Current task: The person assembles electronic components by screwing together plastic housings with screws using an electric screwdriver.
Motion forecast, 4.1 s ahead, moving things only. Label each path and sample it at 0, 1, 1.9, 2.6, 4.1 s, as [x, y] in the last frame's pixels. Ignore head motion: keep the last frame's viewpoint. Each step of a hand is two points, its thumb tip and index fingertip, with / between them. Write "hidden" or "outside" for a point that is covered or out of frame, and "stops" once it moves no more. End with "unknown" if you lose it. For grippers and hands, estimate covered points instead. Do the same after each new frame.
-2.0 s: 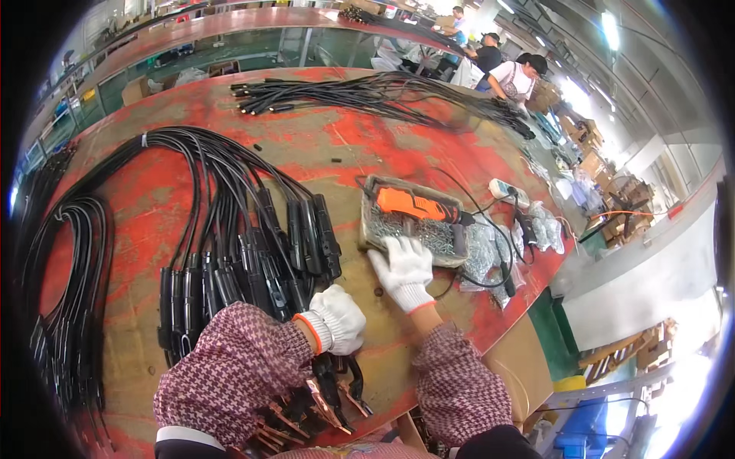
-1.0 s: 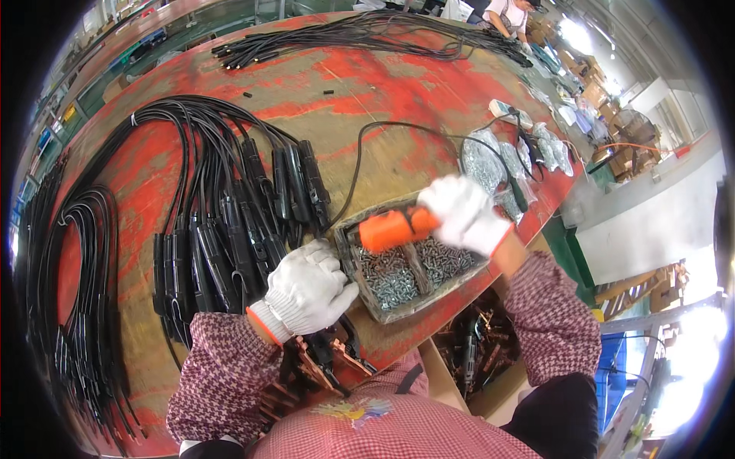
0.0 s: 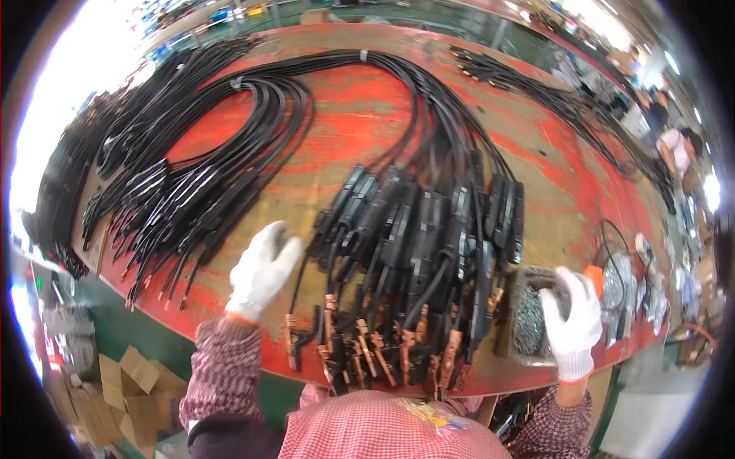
orange electric screwdriver: [593, 282] [593, 282] [593, 282] [593, 282] [640, 309]
black electrode holder with cable: hidden hidden [450, 174] [460, 310] [529, 287]
left hand: [294, 245]/[277, 228] [352, 225]/[336, 201] [400, 260]/[442, 309] [432, 269]/[474, 320] [528, 325]/[513, 333]
right hand: [547, 297]/[563, 274] [472, 295]/[477, 281] [459, 50]/[436, 66] [500, 191]/[470, 200] [627, 300]/[652, 292]

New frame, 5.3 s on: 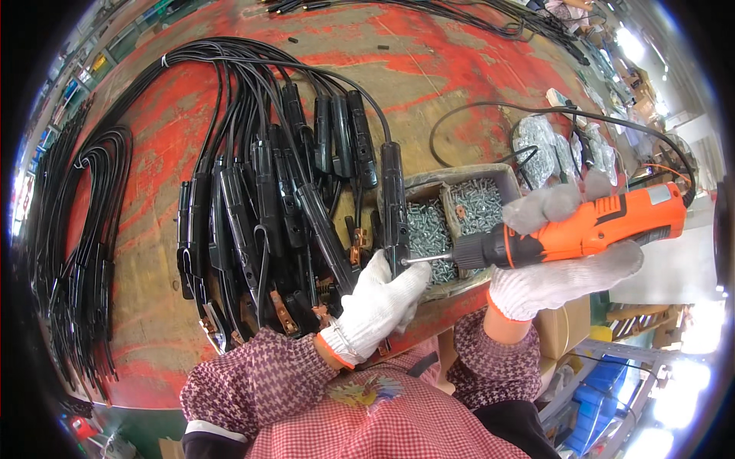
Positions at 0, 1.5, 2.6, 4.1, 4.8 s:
orange electric screwdriver: [574, 229] [605, 240] [571, 210] [592, 244] [598, 225]
black electrode holder with cable: [394, 218] [379, 201] [437, 205] [424, 221] [424, 222]
left hand: [428, 264]/[415, 272] [340, 214]/[365, 249] [461, 249]/[443, 221] [461, 266]/[437, 254] [460, 271]/[429, 248]
right hand: [640, 276]/[603, 178] [630, 256]/[612, 205] [587, 208]/[575, 188] [662, 278]/[627, 196] [660, 259]/[602, 171]

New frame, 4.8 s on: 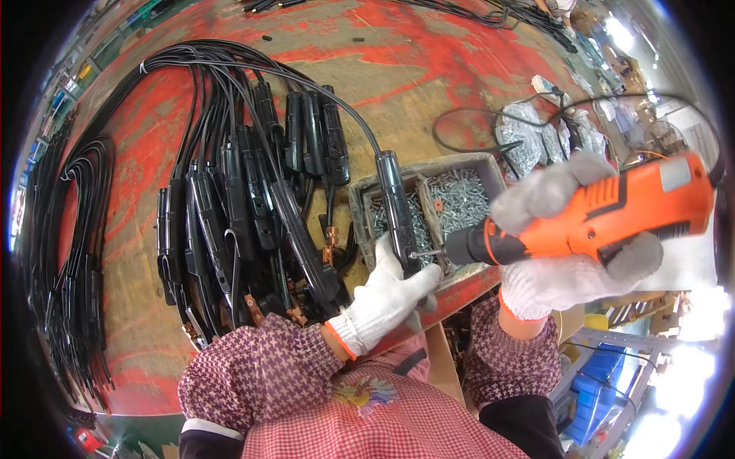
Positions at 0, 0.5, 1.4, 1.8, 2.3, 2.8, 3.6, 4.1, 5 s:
orange electric screwdriver: [586, 216] [579, 209] [572, 183] [591, 222] [604, 232] [561, 188] [445, 193] [87, 189] [375, 144]
black electrode holder with cable: [399, 218] [398, 217] [399, 216] [401, 223] [327, 266] [138, 374] stops
black electrode holder with cable: [164, 236] [164, 236] [164, 236] [164, 236] [164, 236] [164, 236] [180, 358] [159, 347] [305, 239]
left hand: [439, 268]/[408, 244] [435, 266]/[404, 244] [440, 280]/[414, 237] [434, 266]/[421, 240] [349, 347]/[356, 306] [139, 307]/[125, 297] [206, 382]/[215, 371] [162, 307]/[168, 276] [240, 241]/[338, 287]
right hand: [656, 254]/[587, 156] [644, 252]/[537, 122] [631, 206]/[535, 124] [667, 233]/[623, 177] [662, 242]/[646, 201] [661, 194]/[620, 132] [484, 124]/[426, 104] [111, 330]/[104, 192] [279, 212]/[327, 97]

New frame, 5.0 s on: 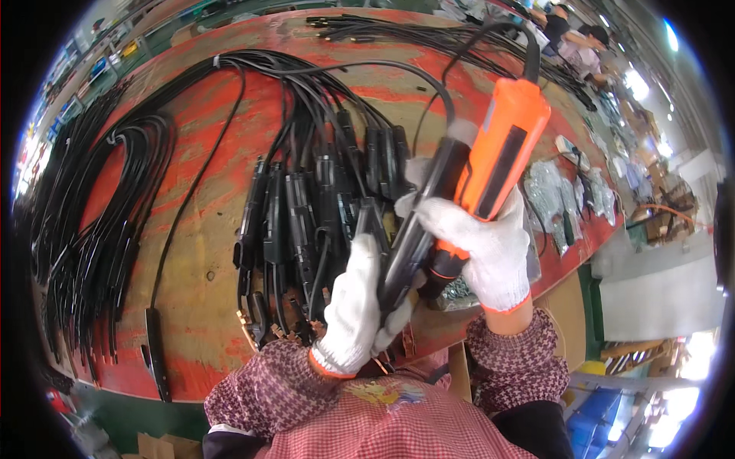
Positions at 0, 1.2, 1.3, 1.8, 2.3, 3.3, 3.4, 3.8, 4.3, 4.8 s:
orange electric screwdriver: [485, 178] [596, 259] [602, 264] [583, 264] [588, 268] [584, 265] [584, 265] [588, 274] [586, 273] [603, 265]
black electrode holder with cable: [416, 235] [446, 235] [448, 237] [446, 238] [448, 239] [447, 239] [448, 240] [448, 240] [443, 239] [451, 235]
left hand: [355, 231]/[416, 283] [465, 283]/[452, 285] [468, 282]/[454, 286] [468, 286]/[454, 287] [465, 294]/[455, 287] [467, 292]/[456, 291] [467, 290]/[456, 292] [464, 286]/[452, 294] [456, 290]/[443, 288] [455, 267]/[451, 288]
right hand: [424, 208]/[448, 141] [641, 289]/[616, 223] [657, 301]/[630, 230] [641, 284]/[610, 224] [648, 290]/[621, 235] [643, 285]/[614, 231] [644, 288]/[615, 232] [648, 303]/[626, 238] [635, 317]/[600, 233] [641, 276]/[612, 231]

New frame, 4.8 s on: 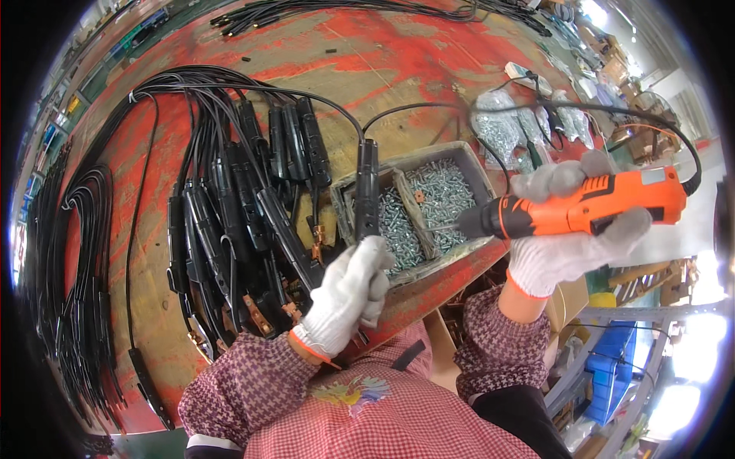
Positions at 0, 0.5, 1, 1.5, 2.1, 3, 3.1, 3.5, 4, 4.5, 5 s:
orange electric screwdriver: [577, 208] [559, 203] [574, 216] [543, 219] [562, 216] [562, 237] [557, 230] [546, 224] [550, 227] [533, 188] [507, 179]
black electrode holder with cable: [367, 207] [342, 169] [371, 202] [367, 200] [367, 204] [369, 203] [368, 203] [371, 201] [370, 201] [375, 203] [379, 202]
left hand: [380, 242]/[388, 265] [329, 206]/[337, 195] [395, 255]/[376, 231] [397, 249]/[376, 234] [396, 252]/[368, 227] [405, 248]/[382, 237] [405, 246]/[384, 239] [395, 233]/[380, 239] [397, 235]/[381, 235] [401, 243]/[382, 231] [402, 246]/[378, 234]
right hand: [634, 216]/[580, 158] [571, 201]/[557, 166] [566, 218]/[584, 187] [613, 265]/[549, 169] [615, 232]/[574, 170] [642, 305]/[604, 183] [645, 300]/[600, 173] [643, 283]/[591, 176] [644, 302]/[581, 163] [643, 216]/[533, 125] [628, 188]/[541, 142]

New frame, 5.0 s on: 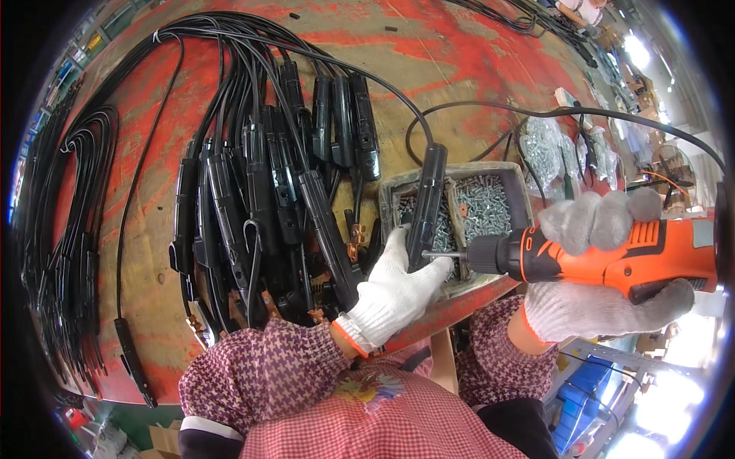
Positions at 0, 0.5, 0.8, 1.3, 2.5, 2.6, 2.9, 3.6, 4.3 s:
orange electric screwdriver: [597, 252] [597, 274] [587, 243] [593, 228] [605, 243] [607, 244] [628, 182] [483, 127] [577, 167]
black electrode holder with cable: [426, 209] [428, 211] [424, 212] [434, 212] [428, 211] [429, 210] [389, 239] [145, 362] [145, 362]
left hand: [445, 263]/[414, 239] [448, 266]/[411, 240] [446, 263]/[413, 242] [447, 263]/[416, 238] [445, 259]/[419, 241] [447, 258]/[420, 241] [381, 314]/[375, 281] [452, 346]/[436, 266] [213, 248]/[185, 218]
right hand: [682, 303]/[633, 230] [674, 354]/[633, 247] [678, 296]/[619, 212] [686, 316]/[634, 144] [580, 233]/[549, 209] [577, 233]/[547, 206] [647, 153]/[656, 126] [548, 250]/[521, 150] [601, 128]/[577, 108]

